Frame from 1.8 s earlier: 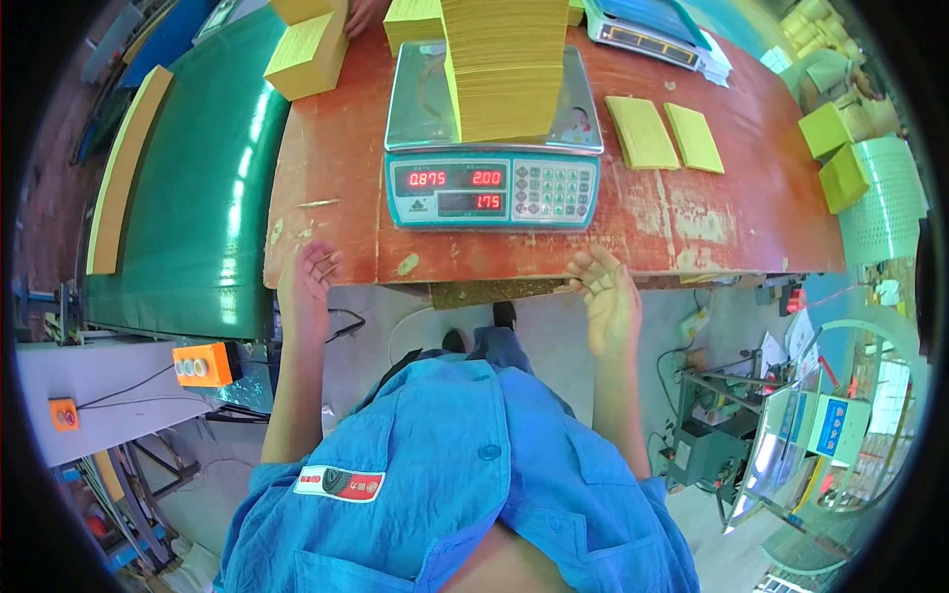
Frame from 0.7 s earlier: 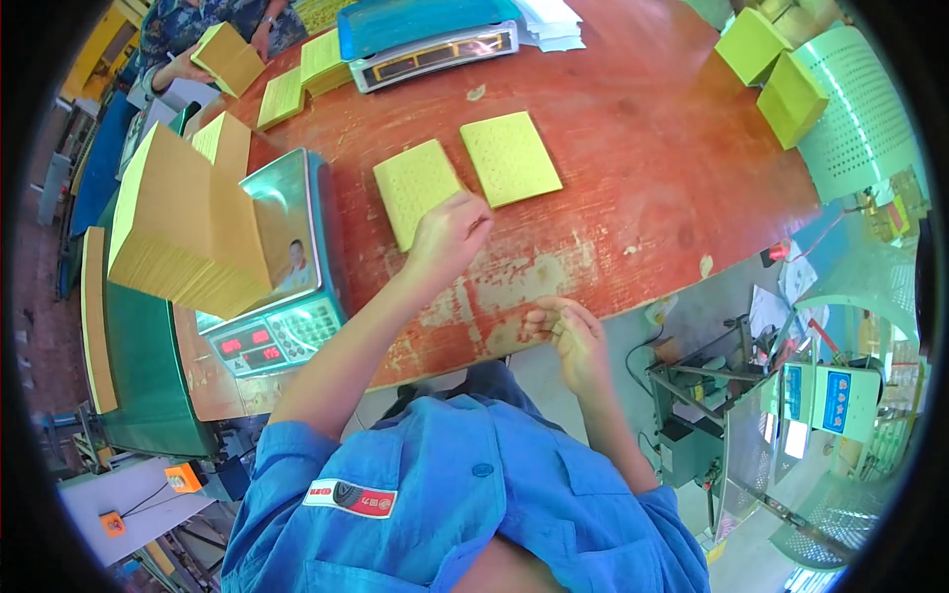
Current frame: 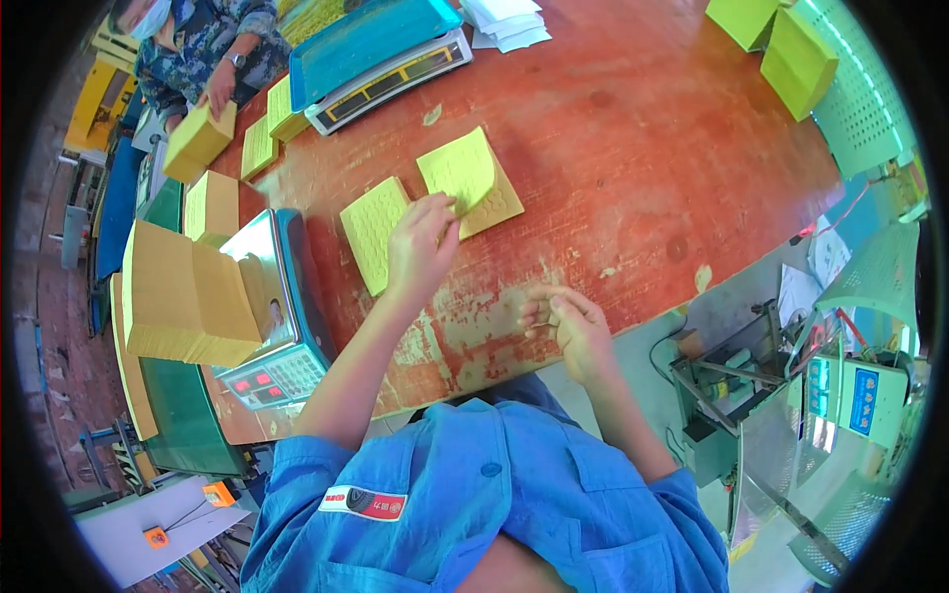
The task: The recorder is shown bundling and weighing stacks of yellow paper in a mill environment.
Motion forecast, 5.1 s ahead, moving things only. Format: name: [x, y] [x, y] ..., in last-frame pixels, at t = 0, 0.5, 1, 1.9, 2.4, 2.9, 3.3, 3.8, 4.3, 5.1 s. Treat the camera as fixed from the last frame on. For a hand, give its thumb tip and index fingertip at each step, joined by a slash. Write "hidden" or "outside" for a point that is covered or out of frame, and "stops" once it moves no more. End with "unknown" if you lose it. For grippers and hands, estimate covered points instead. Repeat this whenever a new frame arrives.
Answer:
thin bunch of yellow paper sheets: [461, 173] [503, 281] [515, 295] [122, 247] [156, 225] [160, 237] [160, 236] [156, 241] hidden hidden
left hand: [452, 226]/[452, 220] [444, 314]/[434, 287] [461, 319]/[464, 306] [94, 293]/[103, 299] [131, 262]/[138, 273] [130, 274]/[138, 286] [127, 275]/[139, 287] [153, 358]/[163, 365] [213, 436]/[220, 437] [126, 260]/[152, 251]
right hand: [557, 300]/[533, 294] [533, 298]/[525, 273] [548, 312]/[535, 285] [106, 249]/[112, 229] [137, 234]/[144, 212] [148, 241]/[149, 219] [151, 235]/[152, 219] [237, 220]/[229, 217] [297, 232]/[291, 231] [214, 224]/[219, 222]

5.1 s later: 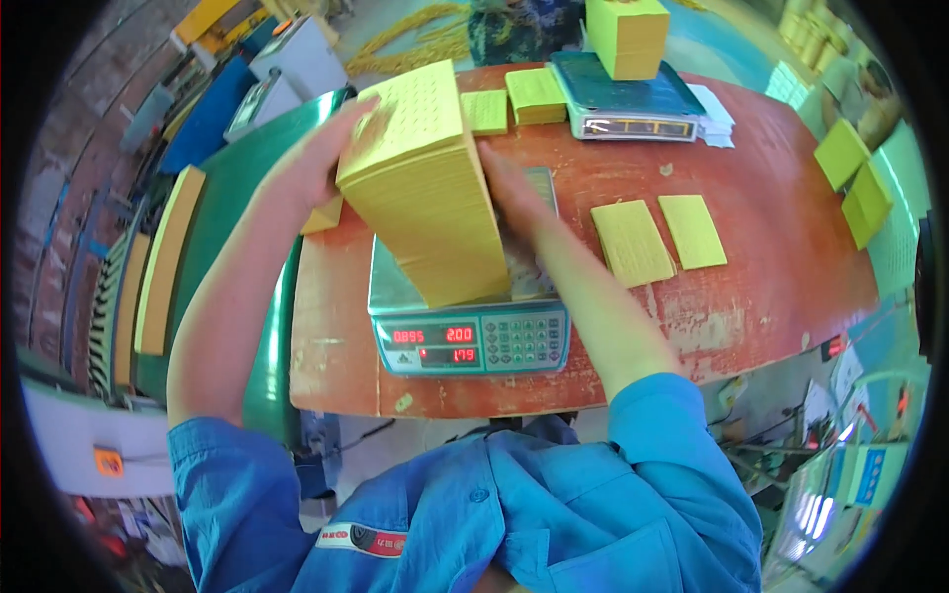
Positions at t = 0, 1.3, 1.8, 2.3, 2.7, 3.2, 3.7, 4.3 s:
tall yellow paper stack: [426, 193] [772, 238] [853, 207] stops
left hand: [373, 97]/[393, 118] [738, 193]/[739, 200] [858, 177]/[839, 183] [872, 188]/[861, 200] [690, 247]/[696, 255] [255, 474]/[238, 471] [255, 472]/[238, 459] [249, 474]/[238, 460]
right hand: [486, 143]/[469, 148] [781, 267]/[762, 266] [835, 290]/[839, 285] [834, 293]/[836, 286] [832, 282]/[831, 272] [501, 387]/[487, 389] [426, 442]/[417, 440] [465, 418]/[456, 416]

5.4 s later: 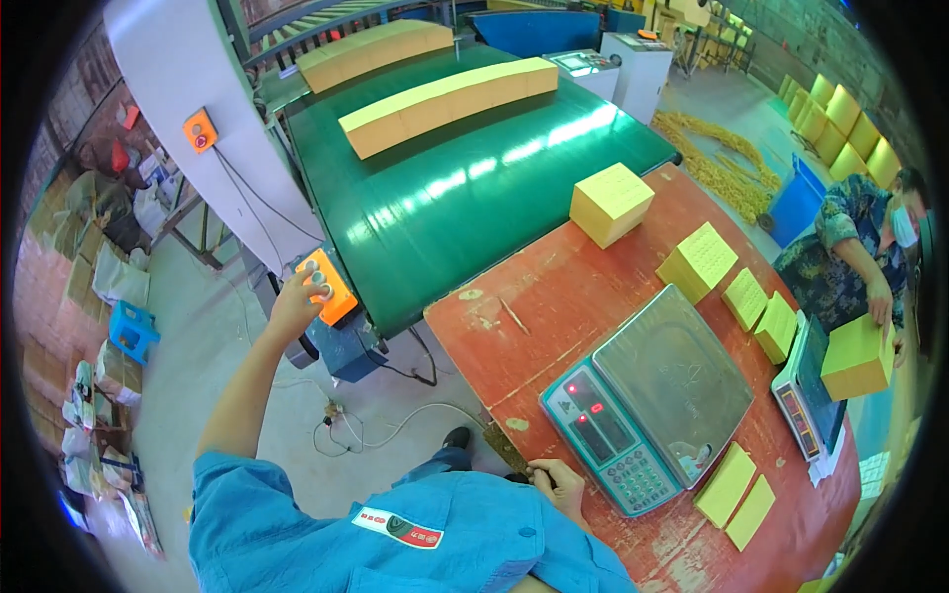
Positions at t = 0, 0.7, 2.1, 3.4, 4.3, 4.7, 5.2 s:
short yellow paper block: [611, 205] [611, 205] [611, 205] [539, 317] [714, 373] [719, 394] [713, 399]
left hand: [316, 309]/[324, 292] [316, 305]/[322, 299] [303, 308]/[314, 296] [511, 336]/[553, 284] [657, 339]/[702, 358] [651, 400]/[659, 442] [711, 290]/[710, 239]
right hand: [537, 471]/[533, 466] [498, 419]/[495, 412] [489, 414]/[490, 407] [454, 424]/[454, 416] [680, 433]/[730, 410] [692, 436]/[725, 410] [680, 521]/[705, 508]

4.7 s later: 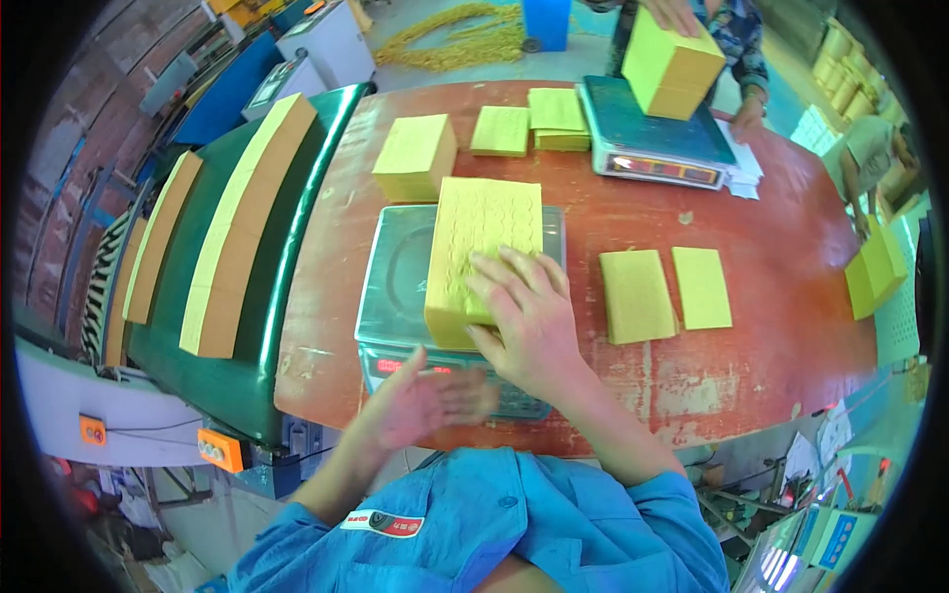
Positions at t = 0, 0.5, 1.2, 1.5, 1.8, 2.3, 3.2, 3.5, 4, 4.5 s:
short yellow paper block: [483, 259] [476, 319] stops
short yellow paper block: [414, 157] [417, 158] [318, 338] [305, 401] [311, 418] [318, 416] [454, 203] [454, 205] [460, 214] [468, 217]
left hand: [408, 337]/[466, 356] [448, 164]/[412, 128] [309, 380]/[314, 324] [310, 449]/[274, 409] [292, 447]/[298, 423] [290, 446]/[305, 425] [397, 172]/[412, 176] [401, 175]/[413, 178] [412, 186]/[417, 183] [389, 182]/[419, 186]
right hand: [479, 329]/[475, 281] [519, 430]/[526, 403] [347, 406]/[326, 370] [325, 390]/[320, 357] [337, 434]/[336, 400] [380, 430]/[385, 411] [526, 197]/[513, 189] [530, 200]/[517, 194] [532, 205]/[517, 198] [539, 217]/[522, 209]

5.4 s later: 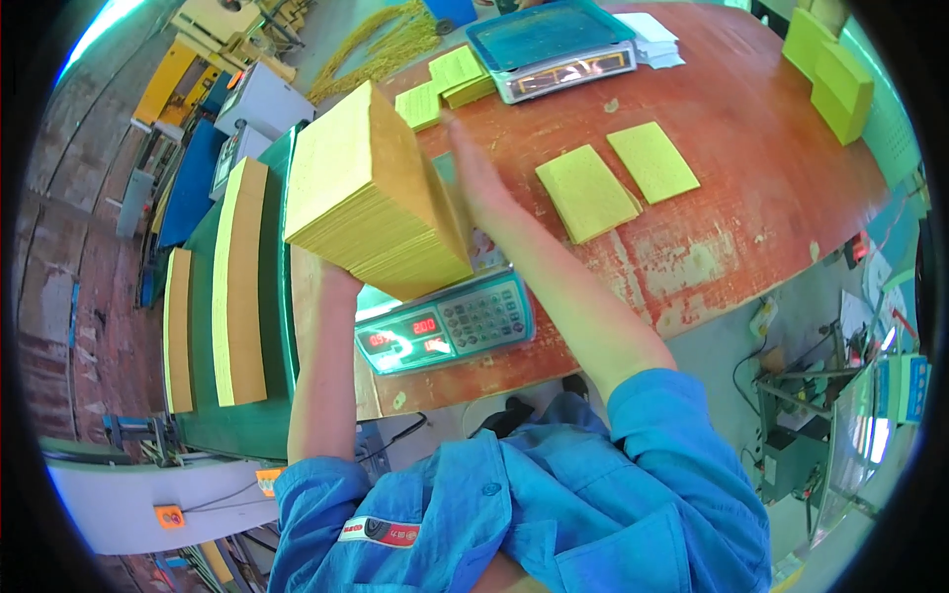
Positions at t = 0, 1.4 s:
left hand: [334, 198]/[358, 186] [234, 195]/[262, 183]
right hand: [450, 125]/[439, 123] [532, 120]/[515, 129]

